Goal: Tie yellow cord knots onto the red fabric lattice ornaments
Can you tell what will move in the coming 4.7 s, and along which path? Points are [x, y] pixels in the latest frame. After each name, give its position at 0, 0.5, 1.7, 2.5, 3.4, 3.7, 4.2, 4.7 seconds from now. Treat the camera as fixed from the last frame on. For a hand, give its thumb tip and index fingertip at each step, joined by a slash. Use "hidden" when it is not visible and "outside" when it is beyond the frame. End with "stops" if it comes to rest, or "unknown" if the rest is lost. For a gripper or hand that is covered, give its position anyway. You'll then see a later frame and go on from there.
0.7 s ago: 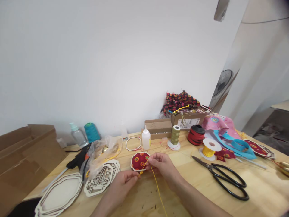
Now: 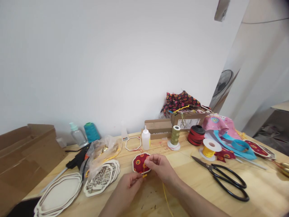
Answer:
left hand: [145, 177]/[147, 185] [146, 175]/[148, 184] [141, 169]/[144, 168] [147, 170]/[150, 172] [144, 168]/[149, 174] [146, 169]/[149, 169] [144, 170]/[148, 173] [142, 169]/[146, 167]
right hand: [145, 161]/[146, 164] [143, 166]/[144, 169] [143, 166]/[147, 177] [144, 162]/[146, 171] [145, 161]/[147, 169] [142, 161]/[145, 167] [145, 160]/[145, 167] [147, 168]/[145, 172]

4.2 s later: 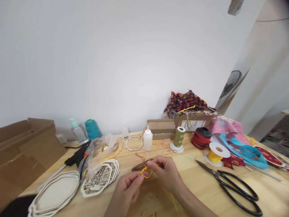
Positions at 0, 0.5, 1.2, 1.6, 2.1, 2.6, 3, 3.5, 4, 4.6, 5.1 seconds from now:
red fabric lattice ornament: [142, 165] [142, 163] [142, 170] [142, 169] [143, 169] [144, 168] [145, 167] [144, 167] [142, 169] [141, 168] [144, 171]
yellow cord: [146, 172] [144, 169] [147, 175] [148, 175] [148, 172] [142, 178] [142, 174] [142, 176] [142, 174] [148, 191] [145, 182]
left hand: [145, 173]/[149, 176] [143, 172]/[147, 170] [149, 180]/[157, 178] [149, 178]/[154, 190] [148, 180]/[150, 195] [147, 179]/[149, 194] [143, 173]/[140, 195] [141, 173]/[140, 187] [141, 170]/[141, 184] [144, 174]/[152, 173] [145, 173]/[150, 180]
right hand: [147, 162]/[147, 170] [148, 172]/[146, 175] [147, 166]/[144, 170] [147, 167]/[143, 171] [149, 160]/[151, 168] [145, 180]/[137, 184] [146, 178]/[144, 182] [144, 178]/[143, 179] [148, 175]/[144, 180] [143, 174]/[140, 180] [151, 170]/[149, 172]

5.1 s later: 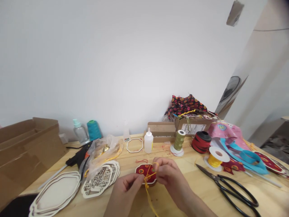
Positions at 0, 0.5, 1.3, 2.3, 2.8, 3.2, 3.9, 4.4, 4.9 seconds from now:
red fabric lattice ornament: [145, 173] [145, 172] [143, 169] [143, 162] [143, 165] [144, 166] [145, 167] stops
yellow cord: [147, 184] [144, 179] [146, 169] [144, 168] [146, 164] [148, 168] [149, 172] [147, 177] [146, 179]
left hand: [146, 175]/[151, 182] [138, 167]/[136, 181] [141, 171]/[142, 176] [137, 169]/[139, 170] [135, 168]/[135, 169] [138, 173]/[140, 176] [140, 170]/[141, 177] [141, 172]/[143, 180] [142, 174]/[144, 176]
right hand: [153, 172]/[151, 174] [147, 185]/[149, 177] [155, 161]/[148, 165] [157, 163]/[157, 168] [161, 156]/[162, 159] [160, 157]/[160, 161] [160, 166]/[163, 173] [148, 167]/[141, 185] [144, 173]/[142, 183]

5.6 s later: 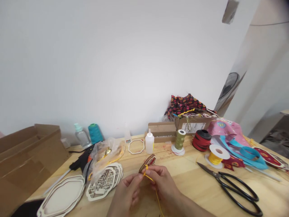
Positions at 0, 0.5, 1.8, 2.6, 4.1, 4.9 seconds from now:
yellow cord: [148, 175] [149, 175] [148, 172] [149, 171] stops
left hand: [143, 173]/[144, 181] [148, 175]/[149, 174] [147, 176]/[148, 174] [146, 175]/[148, 180] [148, 173]/[148, 175] [145, 176]/[148, 179]
right hand: [144, 170]/[142, 173] [146, 168]/[146, 175] [148, 172]/[145, 175] [146, 174]/[144, 174] [148, 170]/[146, 177] [149, 172]/[146, 180]

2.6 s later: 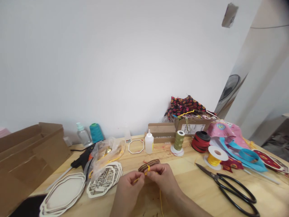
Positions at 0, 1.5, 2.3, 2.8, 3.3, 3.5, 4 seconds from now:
red fabric lattice ornament: [149, 165] [150, 165] [151, 165] [152, 164] [153, 164] [154, 162] [155, 163]
right hand: [145, 173]/[143, 173] [146, 170]/[145, 176] [148, 172]/[145, 180] [147, 170]/[144, 173] [148, 169]/[145, 172] [148, 169]/[145, 172] [148, 170]/[145, 175]

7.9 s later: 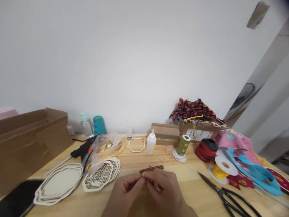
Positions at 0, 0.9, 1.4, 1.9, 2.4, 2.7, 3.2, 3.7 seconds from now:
red fabric lattice ornament: [151, 169] [147, 166] [142, 169] [143, 172] [141, 176] [141, 177] [142, 175] [144, 171]
yellow cord: [144, 175] [146, 173] [148, 178] [145, 179] [141, 196] [140, 200] [143, 190] [151, 198]
left hand: [147, 179]/[155, 178] [143, 174]/[142, 169] [145, 176]/[145, 167] [143, 176]/[142, 168] [140, 197]/[139, 192] [140, 204]/[138, 204] [143, 183]/[130, 200] [150, 195]/[155, 205]
right hand: [149, 180]/[141, 178] [149, 177]/[144, 177] [149, 176]/[150, 181] [175, 175]/[170, 174] [145, 196]/[143, 204] [147, 199]/[141, 204] [150, 191]/[142, 193] [144, 186]/[144, 192]

